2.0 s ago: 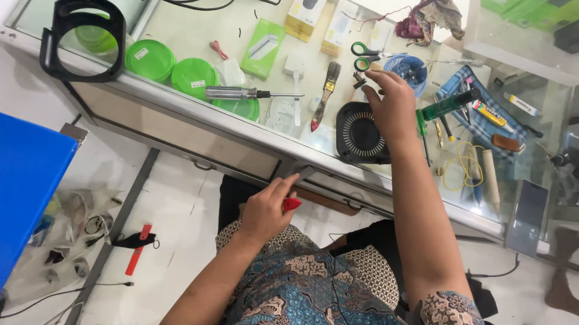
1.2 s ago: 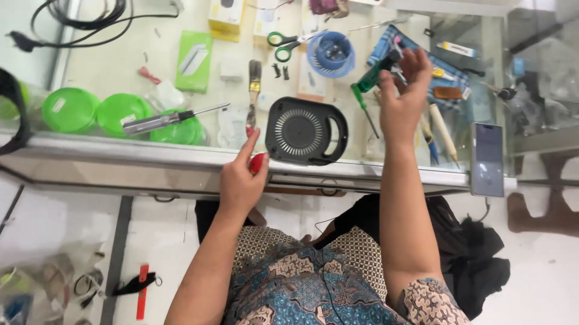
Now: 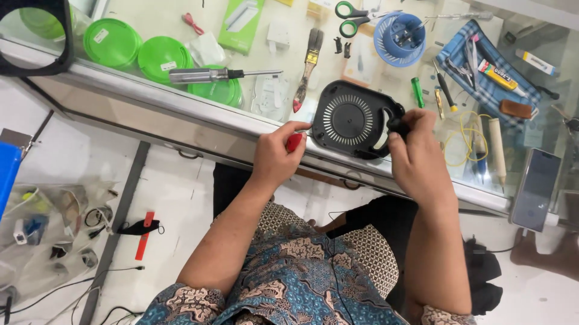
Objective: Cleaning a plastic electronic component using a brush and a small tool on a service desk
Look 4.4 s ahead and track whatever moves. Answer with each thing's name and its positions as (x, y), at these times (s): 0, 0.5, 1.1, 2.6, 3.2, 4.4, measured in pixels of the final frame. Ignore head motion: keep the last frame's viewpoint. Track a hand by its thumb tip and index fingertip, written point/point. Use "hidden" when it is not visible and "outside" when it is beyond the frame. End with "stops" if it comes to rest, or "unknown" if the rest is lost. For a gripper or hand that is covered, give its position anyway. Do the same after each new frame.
wooden brush with bright red tip: (295, 141) (293, 141) (291, 142) (280, 141) (322, 114) (339, 101)
green spray bottle with black top: (396, 129) (357, 119) (409, 125) (459, 74) stops
left hand: (301, 136)/(311, 127) (300, 136)/(308, 130) (302, 137)/(310, 133) (299, 139)/(313, 137) (331, 115)/(335, 107) (349, 102)/(356, 104)
right hand: (392, 133)/(407, 121) (364, 134)/(363, 118) (423, 108)/(425, 87) (374, 151)/(422, 92) (356, 165)/(406, 93) (358, 167)/(414, 95)

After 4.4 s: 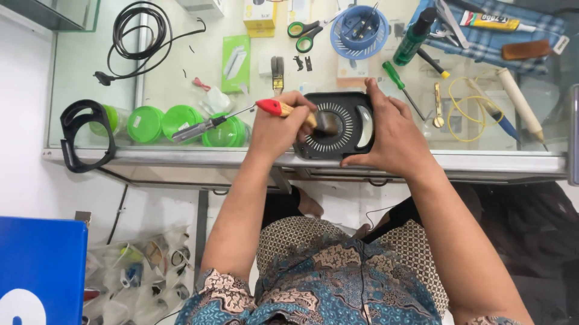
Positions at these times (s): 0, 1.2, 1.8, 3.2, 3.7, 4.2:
wooden brush with bright red tip: (297, 114) (321, 128) (338, 115) (297, 130) (302, 126) (297, 113)
left hand: (305, 112)/(315, 110) (336, 138)/(344, 141) (356, 130)/(325, 137) (322, 132)/(305, 148) (316, 118)/(300, 121) (313, 105)/(300, 113)

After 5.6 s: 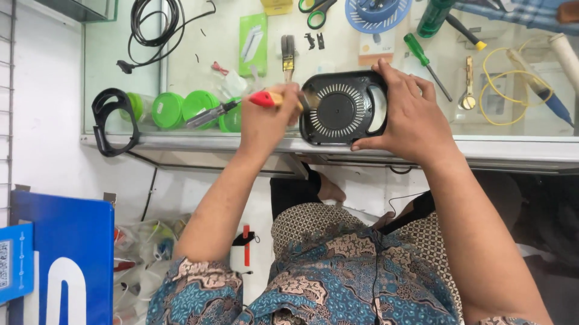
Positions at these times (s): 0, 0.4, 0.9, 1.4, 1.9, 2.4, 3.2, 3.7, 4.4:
black vented plastic cover: (343, 108) (342, 108) (345, 109) (344, 108) (356, 104) (352, 111) (347, 125) stops
wooden brush with bright red tip: (284, 100) (302, 98) (296, 92) (303, 85) (326, 100) (325, 78) (384, 74) (343, 66) (353, 65)
left hand: (294, 88)/(303, 99) (316, 86)/(292, 111) (306, 81)/(311, 98) (318, 79)/(322, 84) (354, 110)/(353, 115) (348, 69)/(343, 78) (404, 75)/(370, 90) (370, 57)/(355, 84) (372, 69)/(342, 86)
right hand: (353, 155)/(382, 64) (353, 154)/(382, 63) (354, 155)/(384, 64) (353, 149)/(383, 63) (354, 148)/(384, 60) (361, 153)/(389, 57) (360, 159)/(392, 71) (355, 152)/(369, 72) (347, 163)/(368, 89)

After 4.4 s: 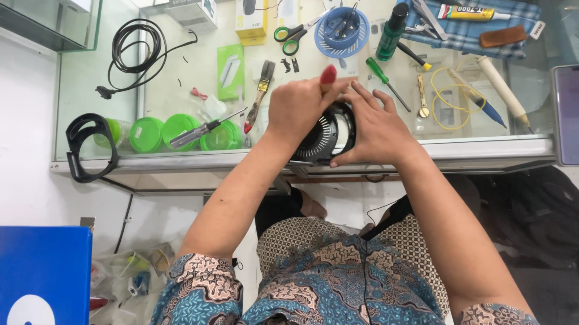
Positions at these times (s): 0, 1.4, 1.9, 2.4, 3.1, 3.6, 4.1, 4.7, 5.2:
black vented plastic cover: (326, 135) (303, 117) (335, 121) (332, 117) (312, 127) (310, 127) (312, 127) (308, 123) (306, 115)
wooden brush with bright red tip: (327, 81) (350, 130) (326, 135) (324, 135) (295, 151) (331, 190) (310, 183) (299, 142) (277, 179)
left hand: (343, 84)/(319, 100) (367, 127)/(350, 128) (323, 149)/(318, 144) (334, 153)/(326, 148) (302, 161)/(313, 155) (333, 195)/(341, 180) (307, 183)/(315, 172) (308, 154)/(293, 149) (289, 178)/(287, 171)
right hand: (328, 169)/(341, 103) (344, 154)/(345, 88) (338, 159)/(358, 78) (340, 160)/(355, 79) (335, 135)/(335, 98) (335, 143)/(335, 98) (336, 142)/(336, 98) (333, 142)/(336, 97) (325, 161)/(337, 85)

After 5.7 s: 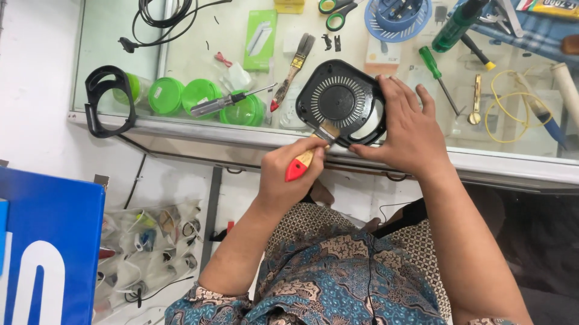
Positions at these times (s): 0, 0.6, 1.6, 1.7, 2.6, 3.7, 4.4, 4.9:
black vented plastic cover: (341, 103) (343, 105) (345, 104) (346, 104) (357, 109) (349, 105) stops
wooden brush with bright red tip: (309, 153) (315, 138) (300, 90) (299, 82) (345, 111) (322, 79) (303, 102) (304, 99)
left hand: (321, 150)/(325, 145) (323, 133)/(326, 136) (313, 97)/(311, 102) (307, 86)/(302, 92) (358, 104)/(356, 97) (337, 73)/(333, 70) (309, 101)/(318, 101) (314, 98)/(322, 103)

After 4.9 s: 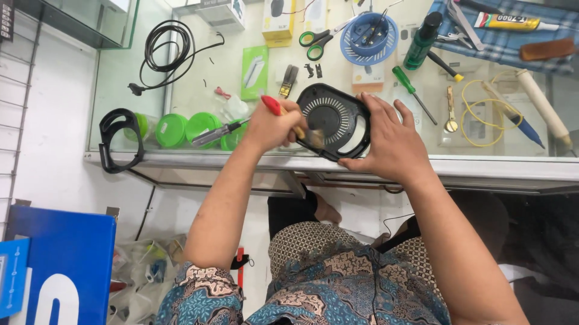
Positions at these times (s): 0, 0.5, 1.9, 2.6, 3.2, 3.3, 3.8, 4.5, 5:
black vented plastic cover: (331, 123) (335, 123) (342, 127) (332, 134) (332, 137) (330, 137) (334, 133) stops
wooden brush with bright red tip: (291, 122) (305, 106) (328, 112) (358, 98) (355, 107) (360, 97) (356, 87) (353, 91) (341, 78)
left hand: (300, 120)/(308, 124) (321, 108)/(332, 106) (337, 101)/(345, 96) (370, 108)/(349, 120) (378, 112)/(356, 121) (377, 105)/(355, 115) (376, 89)/(357, 103) (376, 92)/(347, 109) (352, 77)/(335, 87)
right hand: (343, 165)/(364, 95) (341, 165)/(364, 95) (342, 166)/(375, 84) (340, 165)/(376, 85) (336, 166)/(375, 84) (336, 168)/(373, 92) (342, 165)/(377, 93) (341, 165)/(376, 90) (340, 165)/(374, 88)

